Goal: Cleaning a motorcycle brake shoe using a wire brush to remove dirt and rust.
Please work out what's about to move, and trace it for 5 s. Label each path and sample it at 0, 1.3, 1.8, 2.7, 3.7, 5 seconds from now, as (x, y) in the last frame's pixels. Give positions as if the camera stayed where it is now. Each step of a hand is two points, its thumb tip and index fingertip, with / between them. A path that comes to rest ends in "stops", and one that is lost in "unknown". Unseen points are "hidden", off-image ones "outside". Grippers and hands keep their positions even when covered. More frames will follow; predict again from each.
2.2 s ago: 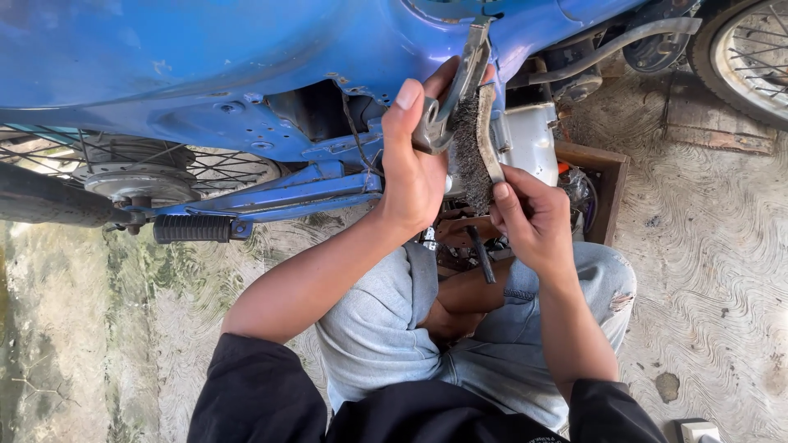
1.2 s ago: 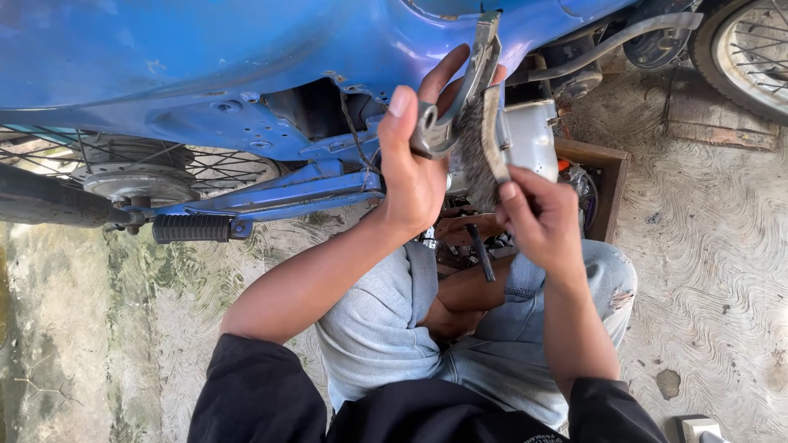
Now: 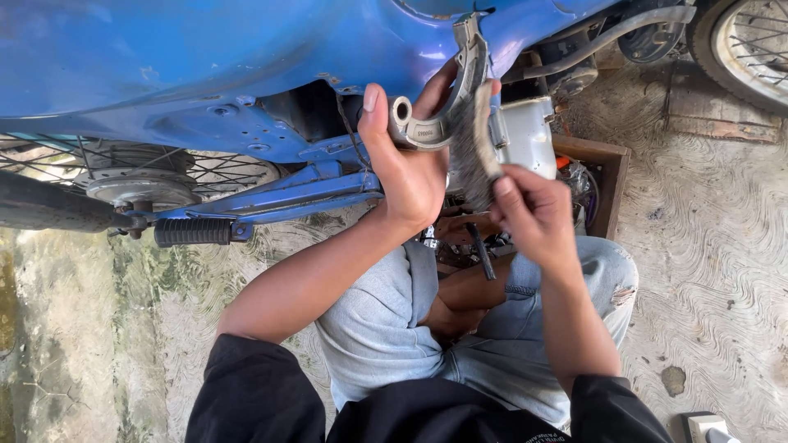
curved metal brake shoe: (458, 105) (471, 105) (457, 107) (459, 108) (513, 191) (441, 149)
wire brush with red handle: (479, 153) (509, 133) (472, 152) (483, 149) (654, 123) (639, 175)
left hand: (369, 102)/(469, 55) (442, 115)/(479, 61) (424, 107)/(474, 66) (410, 102)/(470, 65) (464, 102)/(560, 176) (420, 90)/(453, 145)
right hand: (496, 184)/(485, 172) (517, 166)/(512, 147) (495, 189)/(478, 178) (496, 178)/(483, 164) (588, 173)/(607, 132) (593, 217)/(601, 177)

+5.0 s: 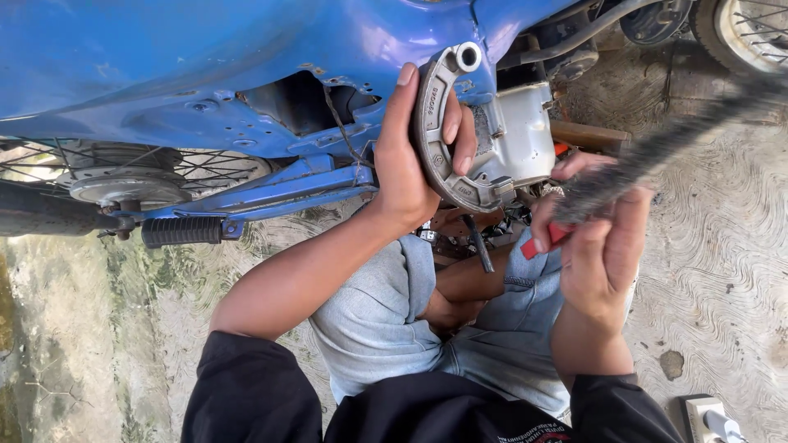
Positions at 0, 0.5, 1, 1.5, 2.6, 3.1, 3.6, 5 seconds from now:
curved metal brake shoe: (431, 138) (429, 141) (423, 148) (417, 143) (443, 144) (467, 145) (483, 156) (492, 182)
wire brush with red handle: (640, 160) (532, 138) (568, 136) (552, 132) (510, 159) (514, 175) (547, 144) (591, 114)
left hand: (406, 74)/(443, 133) (405, 82)/(446, 139) (396, 85)/(438, 156) (387, 86)/(431, 159) (417, 95)/(471, 158) (455, 93)/(468, 176) (476, 108)/(474, 185) (497, 121)/(491, 207)
right hand: (592, 205)/(601, 163) (537, 183)/(526, 160) (575, 182)/(549, 174) (558, 167)/(539, 170) (521, 198)/(521, 217) (518, 220)/(512, 223) (543, 189)/(531, 203) (596, 159)/(560, 168)

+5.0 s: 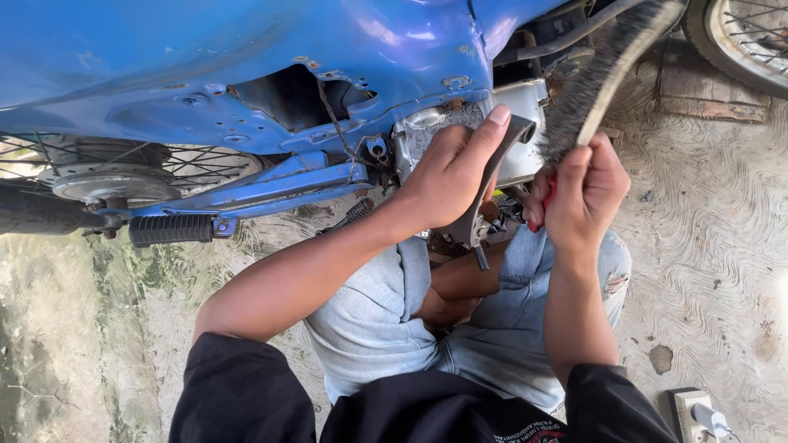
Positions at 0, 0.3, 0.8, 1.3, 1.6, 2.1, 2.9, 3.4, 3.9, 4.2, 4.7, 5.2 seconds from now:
wire brush with red handle: (589, 105) (597, 99) (581, 107) (603, 106) (597, 105) (604, 90) (584, 105) (581, 106) (573, 103) (576, 102) (570, 100) (571, 108)
right hand: (594, 151)/(556, 161) (605, 142)/(562, 146) (593, 150)/(548, 153) (611, 155)/(565, 161) (604, 159)/(559, 166) (616, 140)/(573, 147) (595, 151)/(553, 157) (591, 155)/(552, 163) (586, 151)/(548, 167) (590, 147)/(558, 170) (580, 150)/(553, 172) (583, 155)/(546, 172)

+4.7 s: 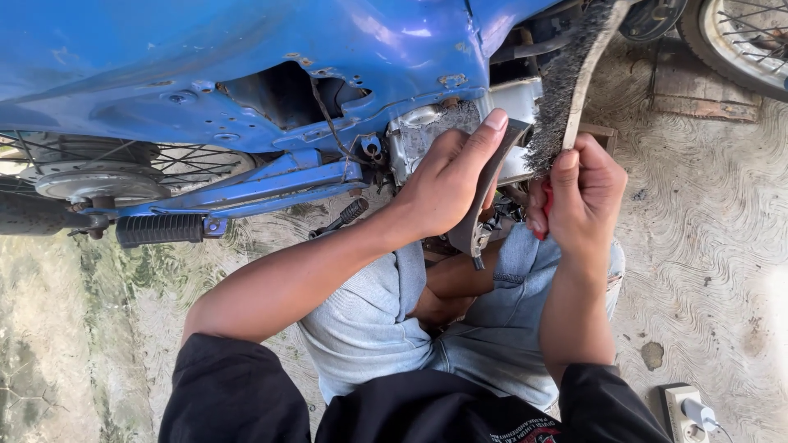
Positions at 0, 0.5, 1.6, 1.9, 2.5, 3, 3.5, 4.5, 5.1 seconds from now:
curved metal brake shoe: (485, 181) (488, 185) (481, 185) (483, 189) (487, 200) (486, 196) (480, 189) (491, 202) (489, 200)
wire brush with red handle: (566, 101) (568, 109) (555, 113) (610, 96) (599, 109) (601, 116) (589, 118) (591, 129) (577, 144)
left hand: (492, 114)/(485, 205) (496, 120)/(487, 216) (488, 121)/(485, 212) (495, 121)/(491, 204) (498, 132)/(490, 220) (495, 128)/(491, 218) (490, 122)/(488, 208) (505, 134)/(485, 234) (501, 128)/(487, 227)
right hand: (577, 151)/(550, 173) (580, 156)/(543, 173) (564, 154)/(546, 184) (613, 154)/(570, 153) (618, 153)/(571, 163) (619, 160)/(568, 164) (604, 159)/(557, 170) (585, 186)/(548, 183) (557, 204)/(537, 198)

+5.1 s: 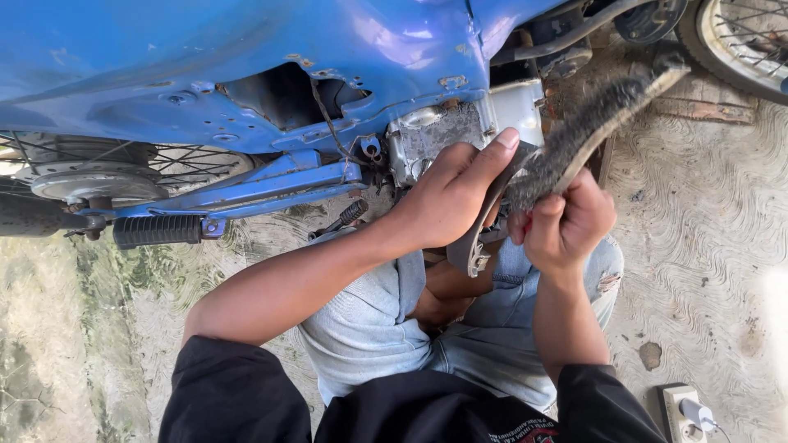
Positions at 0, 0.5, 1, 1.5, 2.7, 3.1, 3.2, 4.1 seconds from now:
curved metal brake shoe: (489, 201) (491, 201) (493, 204) (494, 202) (500, 193) (499, 192) (499, 192) (507, 186)
wire brush with red handle: (576, 145) (606, 119) (579, 128) (578, 130) (569, 131) (559, 138) (559, 138) (563, 144)
left hand: (501, 129)/(487, 227) (508, 136)/(485, 228) (509, 136)/(486, 233) (506, 132)/(486, 230) (505, 137)/(473, 225) (505, 140)/(465, 224) (507, 140)/(465, 226) (511, 144)/(468, 229)
right hand: (556, 205)/(536, 199) (606, 175)/(558, 174) (582, 185)/(540, 192) (581, 183)/(539, 191) (581, 182)/(531, 194) (569, 193)/(517, 205) (569, 194)/(516, 207) (581, 198)/(526, 205)

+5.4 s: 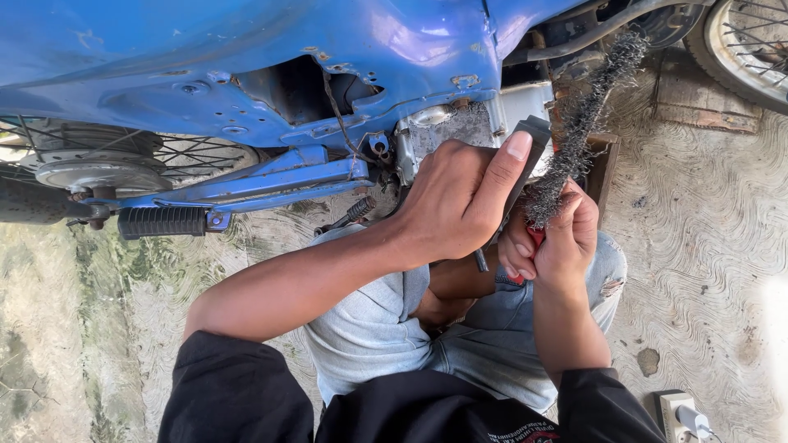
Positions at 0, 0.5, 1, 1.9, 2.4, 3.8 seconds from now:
curved metal brake shoe: (517, 182) (515, 180) (515, 181) (508, 176) (495, 153) (397, 119)
wire brush with red handle: (573, 143) (573, 142) (566, 145) (545, 152) (524, 159) (489, 160)
left hand: (521, 139)/(481, 224) (518, 136)/(483, 225) (518, 137)/(479, 221) (509, 126)/(477, 215) (491, 105)/(479, 198) (354, 89)/(420, 140)
right hand: (587, 198)/(534, 210) (590, 199)/(538, 211) (584, 194)/(537, 223) (562, 196)/(509, 206) (539, 210)/(492, 227) (491, 207)/(504, 235)

